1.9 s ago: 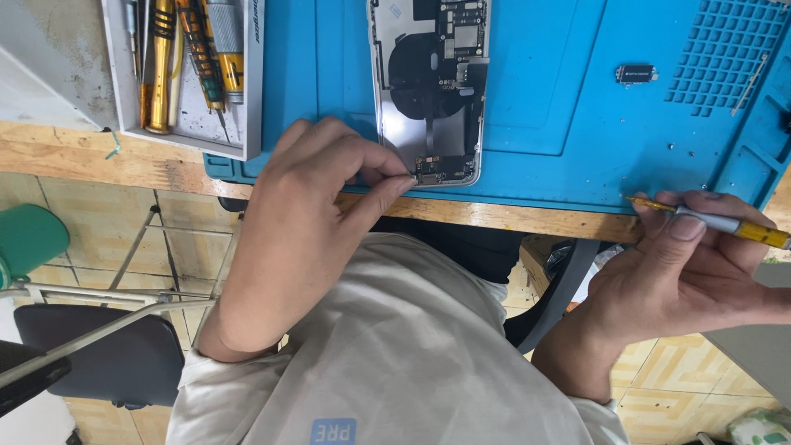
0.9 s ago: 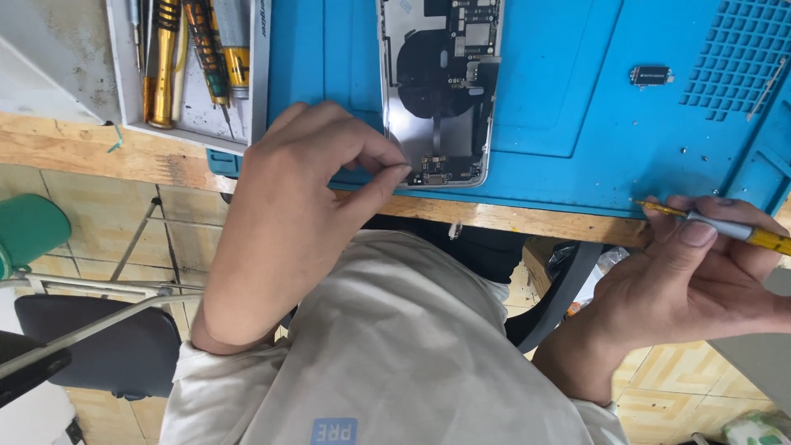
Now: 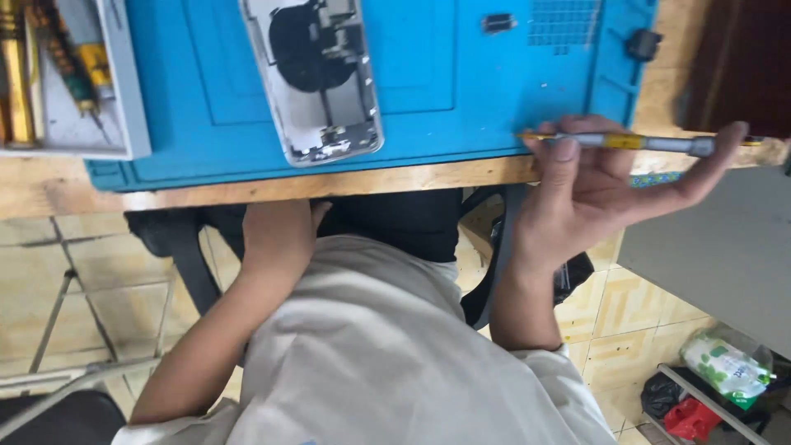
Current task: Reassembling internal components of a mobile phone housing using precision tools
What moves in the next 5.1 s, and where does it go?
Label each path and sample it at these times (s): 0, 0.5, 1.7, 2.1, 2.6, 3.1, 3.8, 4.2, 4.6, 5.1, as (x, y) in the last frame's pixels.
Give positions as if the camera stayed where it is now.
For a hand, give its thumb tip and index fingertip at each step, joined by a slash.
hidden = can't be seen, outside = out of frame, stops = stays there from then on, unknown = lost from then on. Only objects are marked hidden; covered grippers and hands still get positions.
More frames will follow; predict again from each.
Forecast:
silver screwdriver with yellow tape: (624, 141) (610, 154) (611, 219) (246, 93) outside stops
small silver metal bracket: hidden hidden hidden hidden hidden (183, 329) (254, 198) (271, 129) (295, 132) (287, 131)
left hand: (334, 214)/(319, 217) (357, 185)/(348, 192) (345, 256)/(335, 256) outside unknown
right hand: (574, 125)/(728, 155) (564, 134)/(741, 155) (571, 221)/(554, 194) (130, 207)/(210, 241) outside/(50, 367) (221, 334)/(214, 299) (288, 197)/(281, 180) (377, 176)/(376, 156) (353, 192)/(340, 176) (326, 163)/(309, 130)

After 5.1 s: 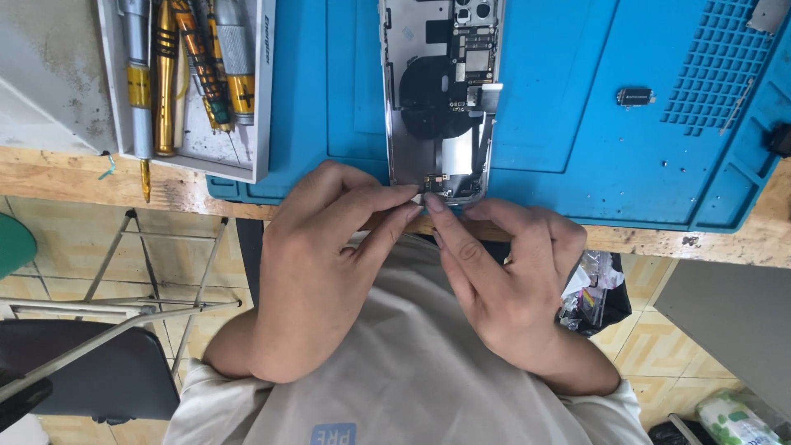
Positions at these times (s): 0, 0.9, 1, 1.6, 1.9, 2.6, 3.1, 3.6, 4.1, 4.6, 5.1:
left hand: (411, 206)/(410, 186) (401, 202)/(396, 191) (399, 203)/(399, 191) (378, 189)/(393, 176) (386, 192)/(395, 178) (386, 201)/(386, 169) (384, 191)/(393, 173) (392, 193)/(403, 183) (396, 193)/(404, 182) (384, 193)/(409, 172) (390, 192)/(407, 176)
right hand: (444, 230)/(437, 198) (439, 222)/(426, 198) (440, 218)/(426, 197) (436, 209)/(417, 194) (437, 211)/(416, 195) (448, 207)/(410, 186) (460, 202)/(419, 181) (451, 192)/(440, 178) (449, 192)/(436, 180) (447, 192)/(437, 180) (444, 195)/(432, 176)

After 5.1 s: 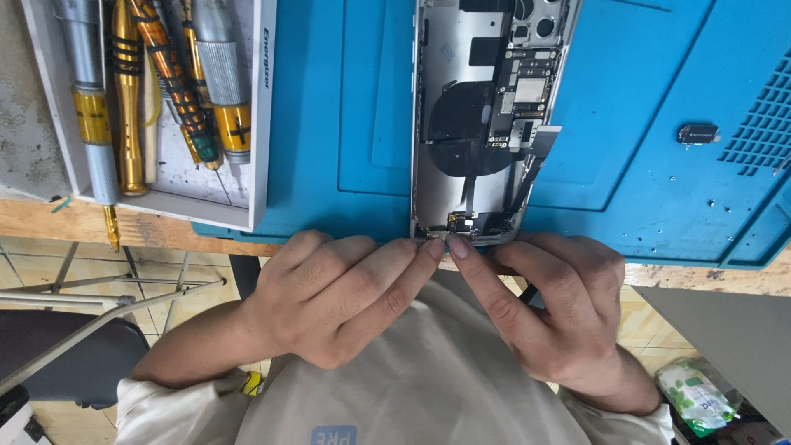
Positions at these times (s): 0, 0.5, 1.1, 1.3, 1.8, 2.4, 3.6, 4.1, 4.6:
silver screwdriver with yellow tape: (93, 117) (93, 117) (93, 117) (93, 117) (93, 117) (93, 117) (93, 117) (67, 52) (407, 182)
left hand: (415, 267)/(434, 243) (420, 243)/(428, 244) (423, 241)/(409, 237) (419, 232)/(383, 241) (433, 281)/(417, 261) (321, 345)/(299, 349) (58, 342)/outside (41, 260)/outside unknown
right hand: (472, 259)/(462, 239) (462, 246)/(459, 238) (456, 241)/(445, 234) (461, 252)/(455, 239) (564, 404)/(573, 411) outside outside/(764, 358) outside/(784, 364) outside

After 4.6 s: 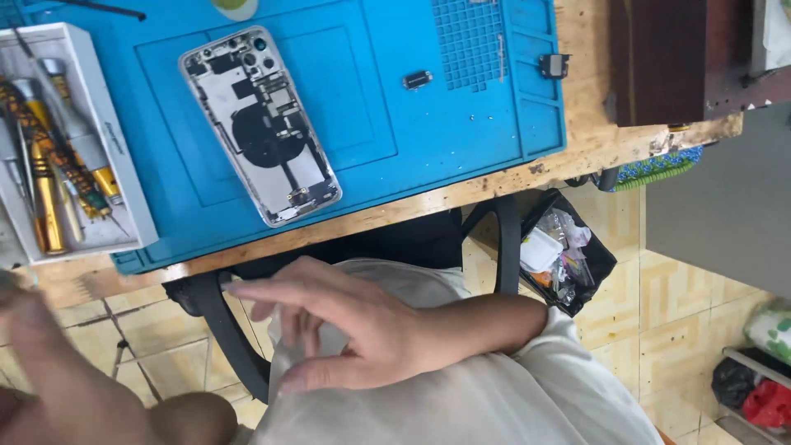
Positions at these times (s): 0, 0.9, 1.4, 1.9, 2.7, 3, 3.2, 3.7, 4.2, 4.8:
silver screwdriver with yellow tape: (194, 173) (549, 159) (569, 156) (377, 141) (360, 167) (362, 166) (363, 165) (364, 164) (364, 166) (330, 186)
right hand: (287, 379)/(253, 289) (505, 158)/(523, 149) (525, 156)/(603, 114) (310, 176)/(450, 92) (281, 213)/(433, 117) (284, 215)/(437, 112) (284, 214)/(438, 110) (286, 206)/(443, 116) (286, 208)/(442, 114) (312, 202)/(341, 165)

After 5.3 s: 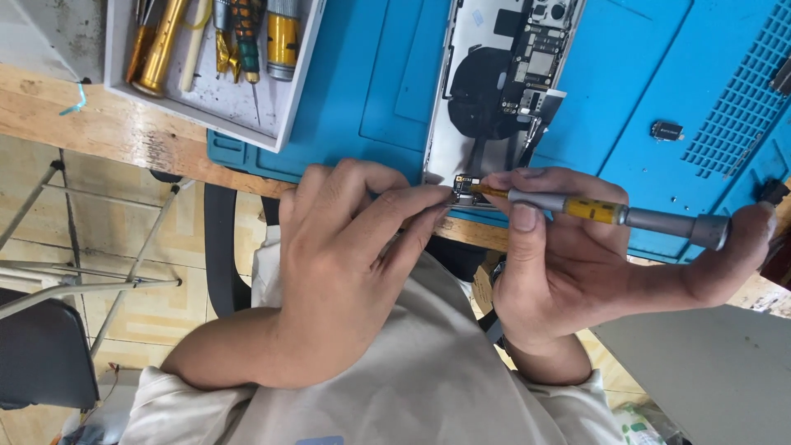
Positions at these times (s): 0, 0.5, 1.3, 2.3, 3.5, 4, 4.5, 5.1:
silver screwdriver with yellow tape: (593, 211) (547, 223) (506, 230) (503, 229) (431, 252) (418, 249) (403, 255) (429, 250)
small silver metal bracket: (454, 199) (449, 215) (426, 227) (424, 227) (415, 229) stops
left hand: (444, 206)/(445, 189) (424, 235)/(444, 217) (390, 238)/(406, 230) (384, 236)/(399, 229) (362, 243)/(381, 236) (364, 242)/(382, 232) (365, 245)/(389, 235) (365, 252)/(389, 243)
right hand: (553, 224)/(698, 242) (540, 220)/(655, 230) (474, 213)/(537, 206) (457, 212)/(497, 193) (435, 274)/(482, 318) (425, 279)/(464, 313) (411, 242)/(425, 310) (426, 230)/(469, 315)

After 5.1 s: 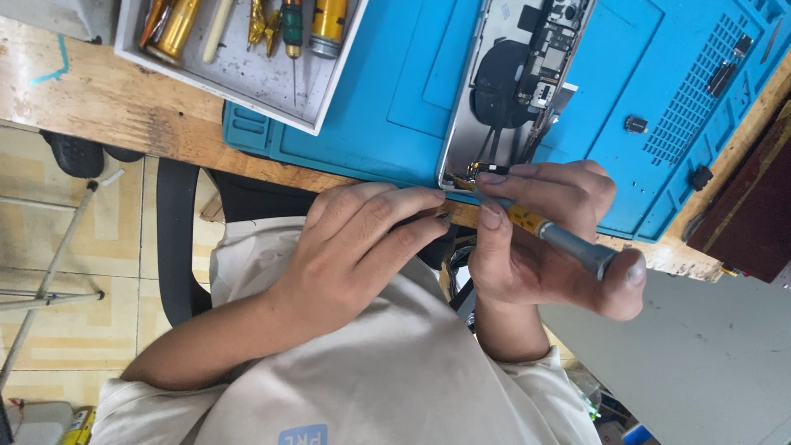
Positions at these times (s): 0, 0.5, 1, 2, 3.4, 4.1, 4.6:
silver screwdriver with yellow tape: (529, 221) (585, 264) (553, 247) (502, 232) (503, 234) (493, 232) (493, 230)
small silver metal bracket: (442, 213) (532, 189) (531, 186) (521, 187) (520, 184) (521, 182) (489, 177)
left hand: (431, 232)/(447, 223) (509, 203)/(521, 189) (516, 190)/(534, 172) (505, 191)/(521, 175) (517, 183)/(508, 177) (513, 181)/(513, 173) (488, 194)/(505, 150)
right hand: (496, 207)/(621, 266) (559, 255)/(587, 223) (549, 241)/(544, 217) (509, 226)/(510, 193) (509, 227)/(512, 195) (509, 227)/(507, 193) (520, 225)/(495, 190)

